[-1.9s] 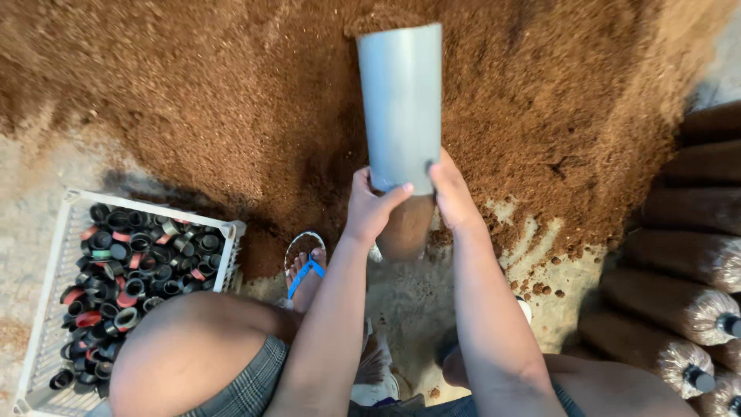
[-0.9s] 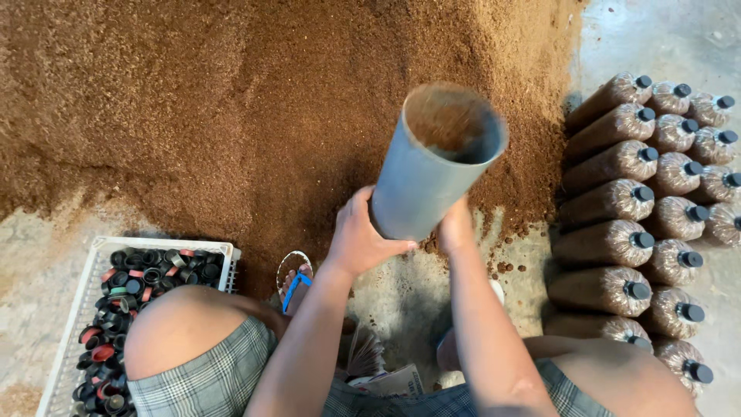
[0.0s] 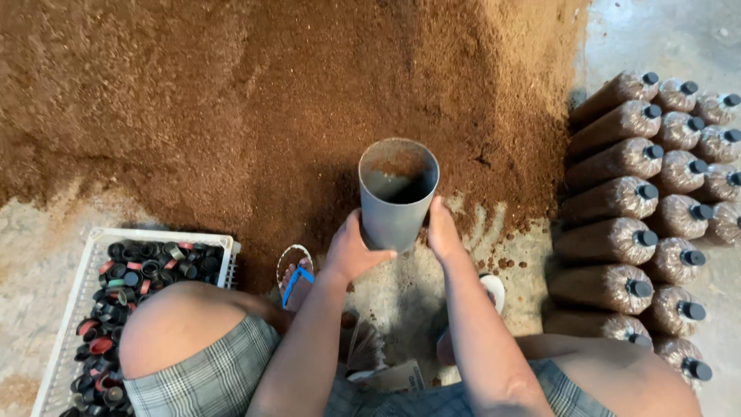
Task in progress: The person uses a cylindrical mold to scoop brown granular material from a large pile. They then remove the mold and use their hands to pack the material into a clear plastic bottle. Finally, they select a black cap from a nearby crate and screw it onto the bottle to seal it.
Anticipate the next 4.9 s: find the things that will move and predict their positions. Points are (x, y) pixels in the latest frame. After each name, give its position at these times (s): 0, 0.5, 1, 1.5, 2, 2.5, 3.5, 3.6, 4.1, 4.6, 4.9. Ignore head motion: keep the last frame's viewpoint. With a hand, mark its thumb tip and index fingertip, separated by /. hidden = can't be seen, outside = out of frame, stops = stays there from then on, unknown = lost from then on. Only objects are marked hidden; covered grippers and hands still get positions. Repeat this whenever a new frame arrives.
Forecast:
gray cylindrical pipe mold: (398, 195) (412, 189) (469, 160) (435, 214) (434, 209) stops
clear plastic bag of brown sawdust: hidden hidden (391, 224) (390, 227) (390, 227) (392, 220) (386, 227) (388, 222) (381, 234) (378, 234) (388, 242)
left hand: (395, 256)/(361, 211) (400, 259)/(362, 203) (375, 213)/(362, 204) (376, 215)/(371, 210) (374, 216)/(362, 213) (367, 209)/(367, 222) (368, 204)/(368, 210) (366, 202)/(367, 208) (366, 230)/(360, 229) (378, 255)/(382, 253) (386, 240)/(387, 246)
right hand: (430, 188)/(409, 202) (416, 209)/(454, 181) (457, 195)/(497, 186) (445, 232)/(452, 213) (438, 200)/(452, 210) (422, 227)/(417, 235) (405, 246)/(401, 253) (411, 242)/(406, 251) (408, 226)/(422, 220) (389, 217)/(382, 218) (394, 238)/(387, 239)

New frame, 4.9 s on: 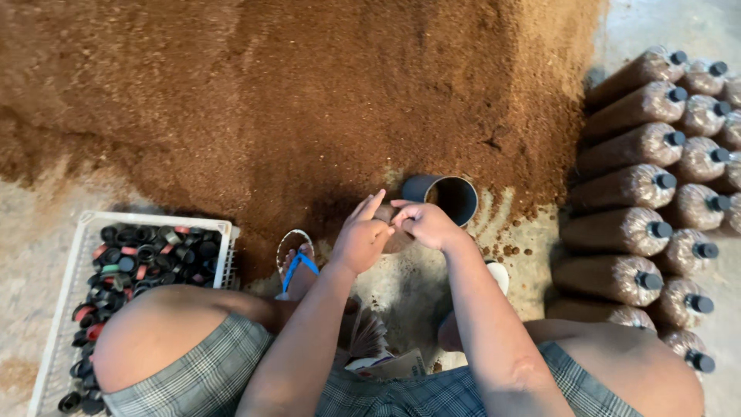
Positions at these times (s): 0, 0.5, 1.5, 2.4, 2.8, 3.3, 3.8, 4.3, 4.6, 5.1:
clear plastic bag of brown sawdust: (394, 231) (391, 228) (388, 223) (409, 204) (386, 226) (385, 225) (392, 228) stops
left hand: (392, 228)/(393, 234) (390, 224)/(390, 225) (384, 216)/(384, 212) (404, 179)/(405, 181) (387, 220)/(387, 219) (336, 204)/(352, 206) (393, 208)/(359, 192) (381, 215)/(365, 208) (411, 261)/(397, 223) (395, 227)/(396, 227)
right hand: (400, 226)/(393, 227) (401, 221)/(396, 223) (393, 212)/(394, 215) (414, 178)/(413, 186) (388, 217)/(391, 216) (413, 201)/(400, 197) (399, 227)/(404, 214) (422, 212)/(426, 211) (402, 212)/(400, 182) (399, 225)/(395, 222)

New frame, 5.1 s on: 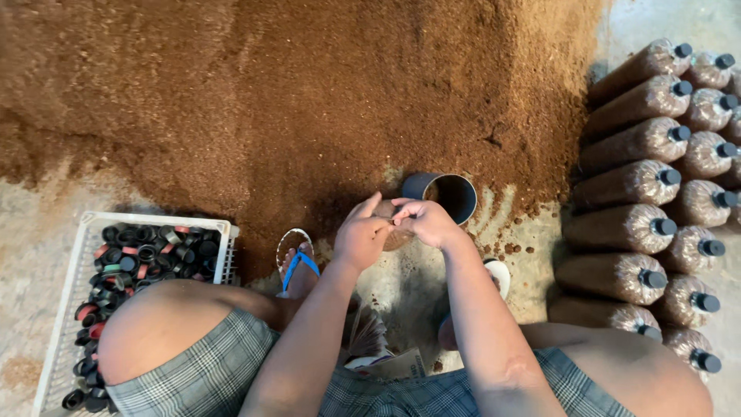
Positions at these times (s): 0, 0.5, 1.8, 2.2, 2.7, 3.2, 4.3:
clear plastic bag of brown sawdust: (393, 226) (386, 221) (388, 215) (396, 189) (384, 229) (383, 229) (391, 227)
left hand: (392, 227)/(393, 227) (380, 222)/(381, 218) (386, 208)/(386, 206) (390, 175)/(390, 174) (378, 216)/(376, 206) (348, 188)/(360, 192) (386, 263)/(393, 242)
right hand: (396, 225)/(391, 222) (387, 244)/(388, 193) (393, 209)/(394, 214) (403, 177)/(402, 187) (387, 218)/(385, 224) (385, 218)/(391, 206) (400, 216)/(395, 215)

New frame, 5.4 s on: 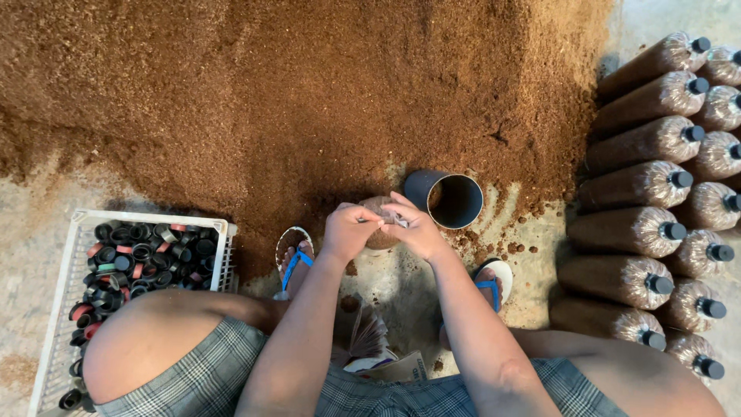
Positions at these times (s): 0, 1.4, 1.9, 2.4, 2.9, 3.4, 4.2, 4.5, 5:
clear plastic bag of brown sawdust: (382, 224) (381, 224) (383, 229) (390, 228) (393, 231) (390, 237) (381, 227) (376, 224) (388, 209)
left hand: (380, 225)/(379, 218) (382, 228)/(382, 227) (334, 202)/(348, 202) (390, 222)/(359, 199) (389, 262)/(390, 232) (389, 232)/(386, 233) (375, 219)/(378, 215) (389, 238)/(370, 193) (384, 199)/(385, 190)
right hand: (382, 231)/(382, 208) (386, 223)/(385, 221) (404, 205)/(394, 204) (397, 232)/(399, 216) (395, 219)/(392, 195) (395, 232)/(393, 229) (381, 224)/(379, 219) (384, 220)/(386, 223) (391, 196)/(391, 197)

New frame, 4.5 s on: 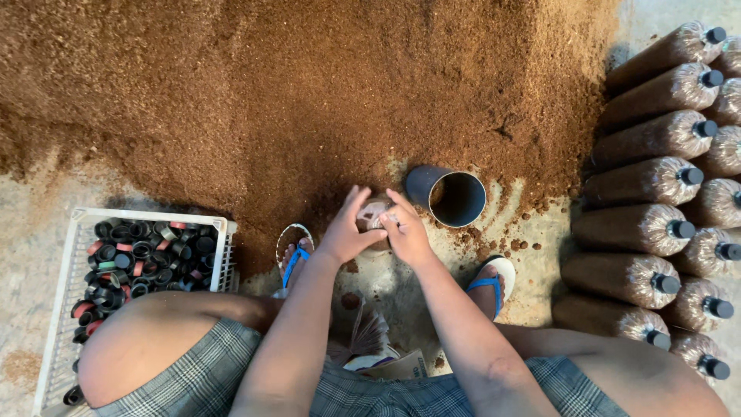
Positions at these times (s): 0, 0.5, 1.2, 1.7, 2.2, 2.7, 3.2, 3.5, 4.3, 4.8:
clear plastic bag of brown sawdust: (375, 220) (388, 205) (386, 230) (396, 231) (389, 232) (389, 225) (379, 205) (381, 205) (383, 228) (367, 233)
left hand: (388, 235)/(369, 188) (383, 195)/(384, 186) (376, 210)/(379, 204) (399, 215)/(378, 198) (372, 248)/(379, 227) (384, 238)/(384, 242) (391, 229)/(391, 235) (391, 226)/(385, 225) (383, 229)/(379, 228) (369, 201)/(366, 201)
right hand: (384, 216)/(386, 219) (391, 192)/(390, 193) (378, 229)/(385, 218) (433, 207)/(409, 201) (420, 242)/(410, 210) (378, 261)/(391, 200) (376, 236)/(382, 202) (376, 234)/(378, 207) (374, 233)/(371, 208) (372, 221)/(369, 213)

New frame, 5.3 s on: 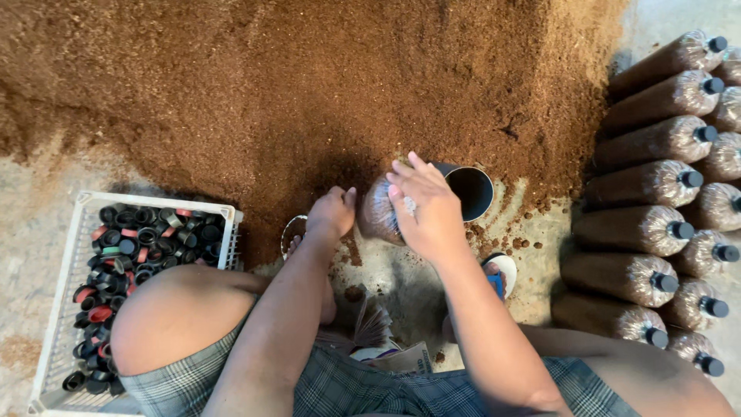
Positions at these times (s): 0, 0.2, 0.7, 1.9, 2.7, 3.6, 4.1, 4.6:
left hand: (352, 188)/(345, 199) (350, 192)/(343, 203) (376, 191)/(377, 210) (389, 235)/(383, 234) (406, 222)/(400, 230) (352, 204)/(344, 203) (392, 253)/(370, 205) (390, 254)/(372, 213)
right hand: (392, 188)/(386, 178) (382, 196)/(378, 186) (382, 225)/(392, 197) (383, 256)/(391, 190) (384, 228)/(379, 207) (385, 194)/(380, 183) (385, 214)/(382, 204) (382, 217)/(385, 209)

